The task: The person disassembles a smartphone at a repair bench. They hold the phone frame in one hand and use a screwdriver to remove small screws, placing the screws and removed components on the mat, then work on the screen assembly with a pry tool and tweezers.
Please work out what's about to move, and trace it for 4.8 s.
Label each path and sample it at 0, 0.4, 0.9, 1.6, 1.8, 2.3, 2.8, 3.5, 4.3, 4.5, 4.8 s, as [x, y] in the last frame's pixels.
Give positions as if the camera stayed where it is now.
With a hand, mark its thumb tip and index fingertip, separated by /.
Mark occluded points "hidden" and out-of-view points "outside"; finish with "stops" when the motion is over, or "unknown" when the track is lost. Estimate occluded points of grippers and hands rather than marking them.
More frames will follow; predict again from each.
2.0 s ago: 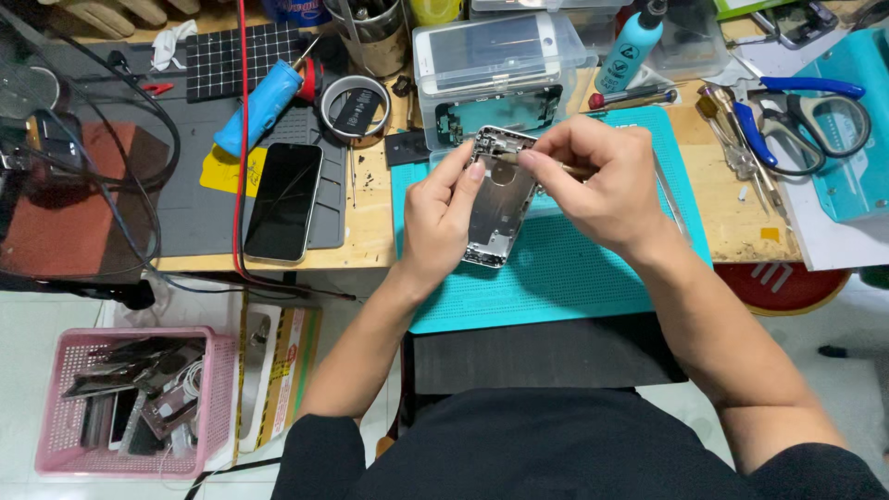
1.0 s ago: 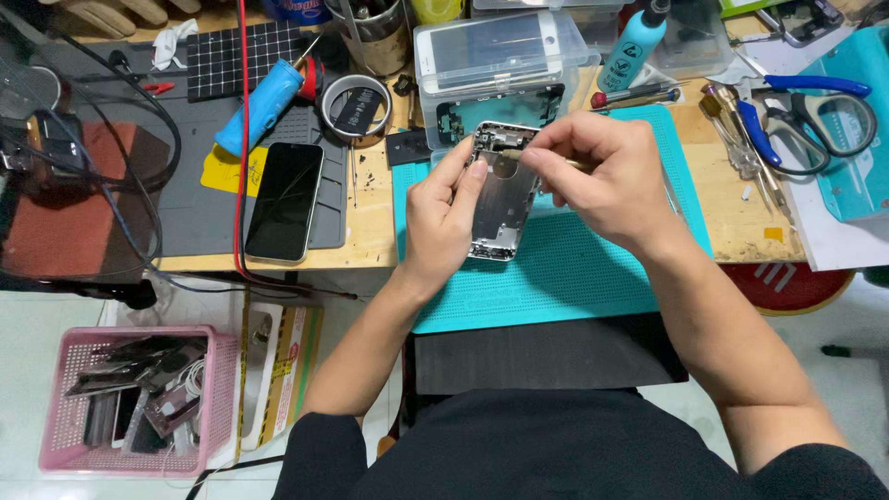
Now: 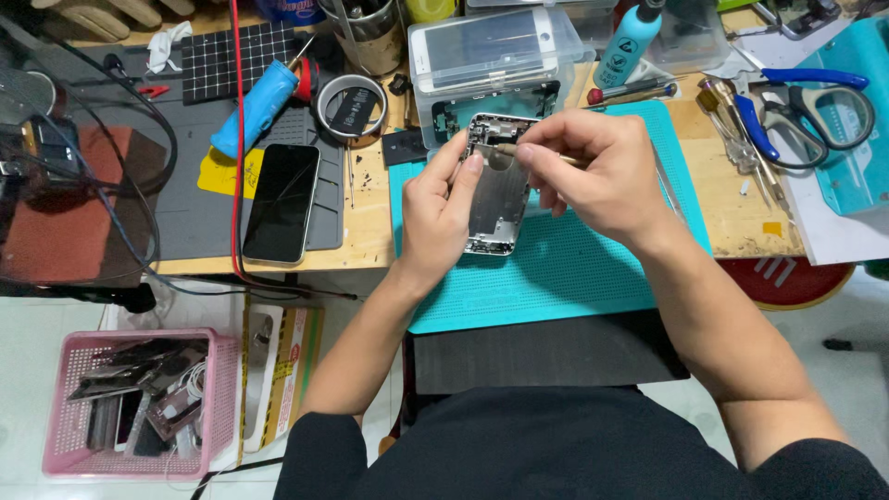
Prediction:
silver phone frame: [499, 185] [479, 180] [403, 162] [401, 164] [414, 170] [454, 177] [493, 171] [499, 171] [504, 169] [501, 164] [497, 163]
brass precision screwdriver: [547, 154] [556, 153] [570, 148] [522, 119] [514, 122] [562, 100] [541, 167] [537, 174] [534, 169] stops
left hand: [476, 161]/[478, 127] [460, 157]/[451, 110] [379, 140]/[375, 106] [383, 160]/[361, 111] [395, 160]/[396, 124] [425, 165]/[439, 126] [467, 158]/[476, 116] [471, 161]/[475, 118] [472, 162]/[471, 119] [471, 159]/[467, 116] [467, 160]/[464, 114]
right hand: [528, 155]/[526, 155] [535, 163]/[538, 149] [553, 149]/[560, 144] [513, 119]/[511, 119] [507, 120]/[509, 121] [545, 96]/[557, 101] [526, 174]/[537, 160] [513, 176]/[524, 164] [512, 170]/[524, 162] [511, 171]/[526, 165] [507, 173]/[521, 157]

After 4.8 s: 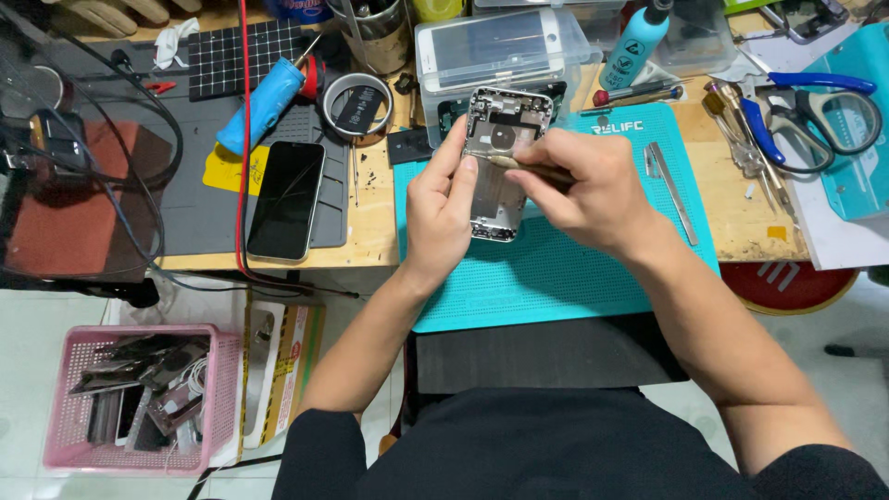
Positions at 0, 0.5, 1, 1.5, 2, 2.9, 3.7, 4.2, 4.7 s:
silver phone frame: [501, 164] [504, 166] [505, 166] [503, 166] [503, 168] [443, 161] [428, 159] [488, 164] [546, 157]
brass precision screwdriver: [538, 168] [539, 161] [540, 165] [540, 166] [539, 166] [579, 139] [516, 138] [646, 73] [602, 174]
left hand: [471, 161]/[469, 114] [475, 162]/[477, 121] [478, 163]/[473, 117] [478, 164]/[471, 118] [478, 165]/[473, 119] [424, 158]/[407, 114] [408, 159]/[390, 114] [468, 156]/[463, 107] [529, 151]/[533, 94]
right hand: [511, 173]/[526, 158] [520, 160]/[527, 164] [516, 176]/[529, 154] [516, 176]/[524, 158] [520, 176]/[517, 158] [569, 138]/[577, 125] [508, 139]/[512, 141] [640, 77]/[640, 90] [591, 203]/[596, 172]

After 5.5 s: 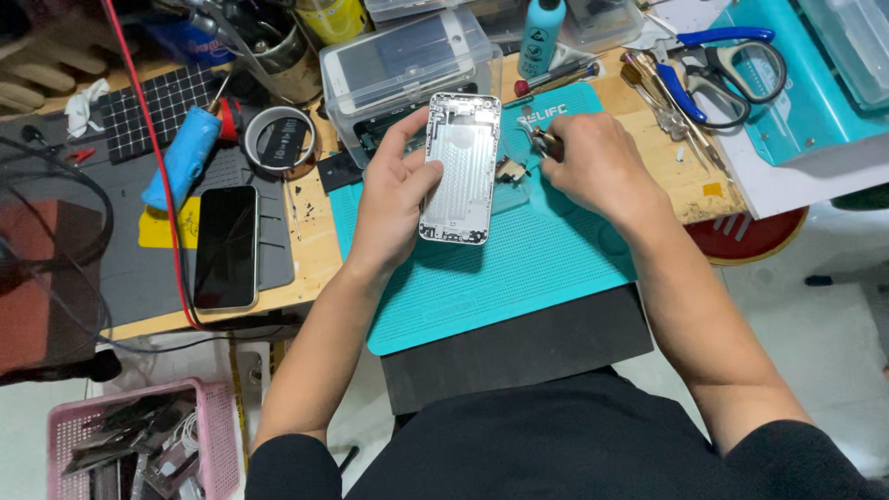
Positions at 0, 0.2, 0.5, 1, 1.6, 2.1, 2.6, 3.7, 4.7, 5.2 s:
silver phone frame: [460, 168] [453, 178] [457, 197] [466, 211] [466, 214] [440, 206] [338, 198] [446, 141] [436, 134] [434, 143]
brass precision screwdriver: [547, 144] [577, 112] [577, 112] [520, 154] [519, 154] [539, 132] [475, 148] [549, 103] [564, 112] [527, 125]
metal tweezers: [536, 136] [557, 102] [522, 125] [488, 157] [484, 157] [474, 140] [445, 161] hidden [543, 162] [566, 200]
left hand: [440, 165]/[433, 111] [433, 174]/[433, 121] [437, 189]/[448, 142] [445, 201]/[465, 156] [447, 204]/[467, 159] [418, 197]/[427, 150] [321, 201]/[307, 154] [395, 139]/[402, 103] [427, 185]/[417, 130] [421, 185]/[422, 140]
right hand: [546, 164]/[556, 149] [556, 119]/[569, 107] [541, 127]/[540, 107] [523, 145]/[497, 138] [524, 146]/[503, 143] [542, 125]/[517, 113] [487, 149]/[473, 143] [504, 129]/[517, 136] [554, 131]/[555, 110] [547, 107]/[546, 111]

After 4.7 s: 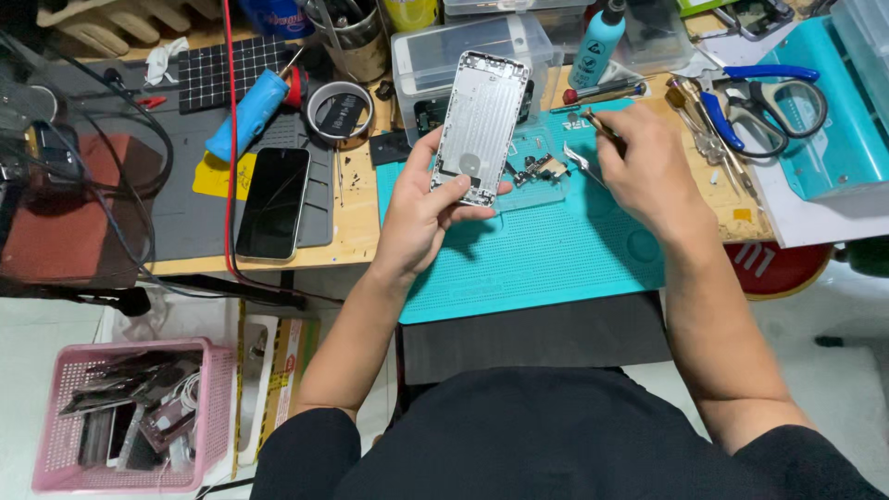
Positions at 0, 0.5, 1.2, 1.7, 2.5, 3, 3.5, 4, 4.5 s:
silver phone frame: [481, 129] [477, 138] [477, 132] [480, 133] [484, 130] [486, 113] [468, 88] [467, 94] [465, 87]
brass precision screwdriver: [603, 128] [571, 128] [510, 173] [511, 172] [504, 165] [513, 152] [498, 129] stops
metal tweezers: [582, 164] [612, 185] stops
left hand: [466, 176]/[463, 124] [459, 174]/[465, 135] [451, 166]/[459, 132] [455, 166]/[460, 128] [459, 166]/[462, 119] [474, 158]/[477, 130] [462, 136]/[458, 90] [469, 153]/[465, 116] [468, 150]/[462, 104]
right hand: [592, 144]/[595, 126] [594, 114]/[592, 117] [499, 176]/[504, 167] [499, 174]/[504, 167] [500, 171]/[496, 162] [499, 155]/[495, 147] [483, 138]/[484, 129] [486, 138]/[487, 131] [487, 131]/[488, 128]

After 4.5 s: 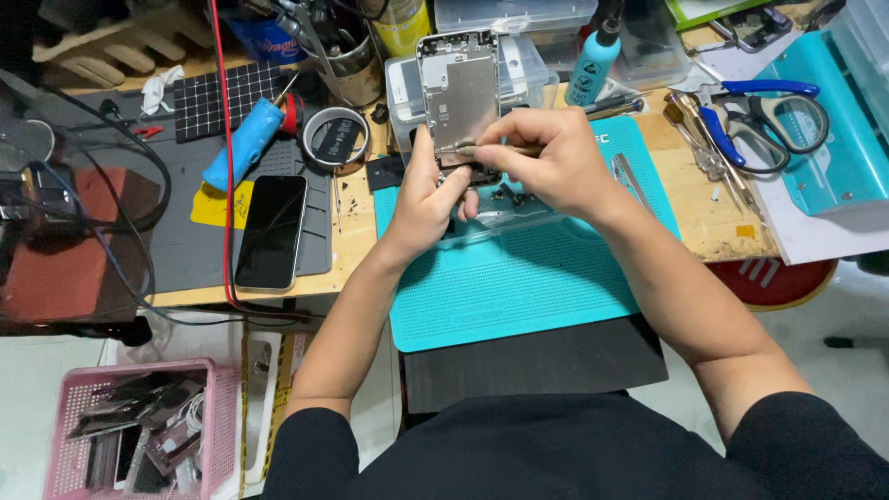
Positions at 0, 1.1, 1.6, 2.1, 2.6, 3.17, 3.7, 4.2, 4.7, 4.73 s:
silver phone frame: [461, 107] [455, 109] [459, 114] [398, 121] [394, 129] [408, 119] [428, 108] [485, 145] [420, 101] [419, 102]
brass precision screwdriver: [501, 149] [497, 152] [500, 153] [539, 128] [502, 139] [519, 130] [537, 125] [545, 129] [504, 142] [503, 143]
left hand: [466, 169]/[459, 124] [465, 171]/[457, 134] [466, 175]/[460, 139] [415, 176]/[403, 132] [373, 162]/[401, 136] [393, 161]/[412, 127] [426, 163]/[431, 128] [437, 174]/[451, 140] [422, 150]/[440, 126] [422, 150]/[441, 126]
right hand: [484, 152]/[485, 148] [480, 155]/[478, 149] [484, 161]/[485, 154] [523, 144]/[509, 128] [491, 142]/[490, 152] [513, 125]/[512, 135] [523, 126]/[521, 128] [531, 126]/[528, 136] [507, 146]/[509, 120] [504, 148]/[508, 118]

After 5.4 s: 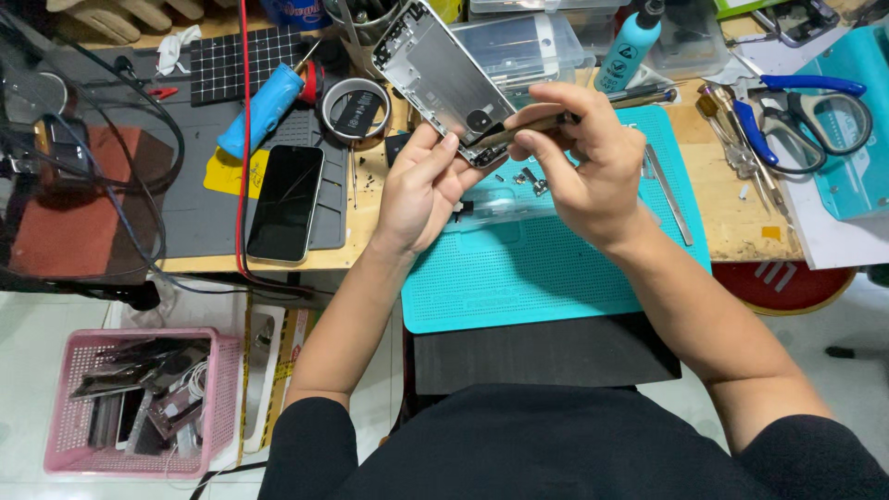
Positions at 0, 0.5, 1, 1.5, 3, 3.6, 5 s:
silver phone frame: [446, 83] [451, 90] [463, 101] [475, 113] [481, 109] [480, 105] [451, 99]
brass precision screwdriver: [522, 129] [518, 124] [510, 159] [514, 172] [521, 157] [520, 158] [564, 116]
left hand: [448, 134]/[469, 117] [456, 138]/[473, 122] [454, 139]/[466, 135] [459, 149]/[474, 136] [441, 127]/[485, 116] [450, 137]/[483, 108] [430, 137]/[457, 109]
right hand: [526, 132]/[536, 88] [514, 119]/[529, 75] [487, 166]/[499, 150] [490, 178]/[493, 166] [491, 162]/[496, 153] [496, 163]/[508, 156] [560, 126]/[561, 110]

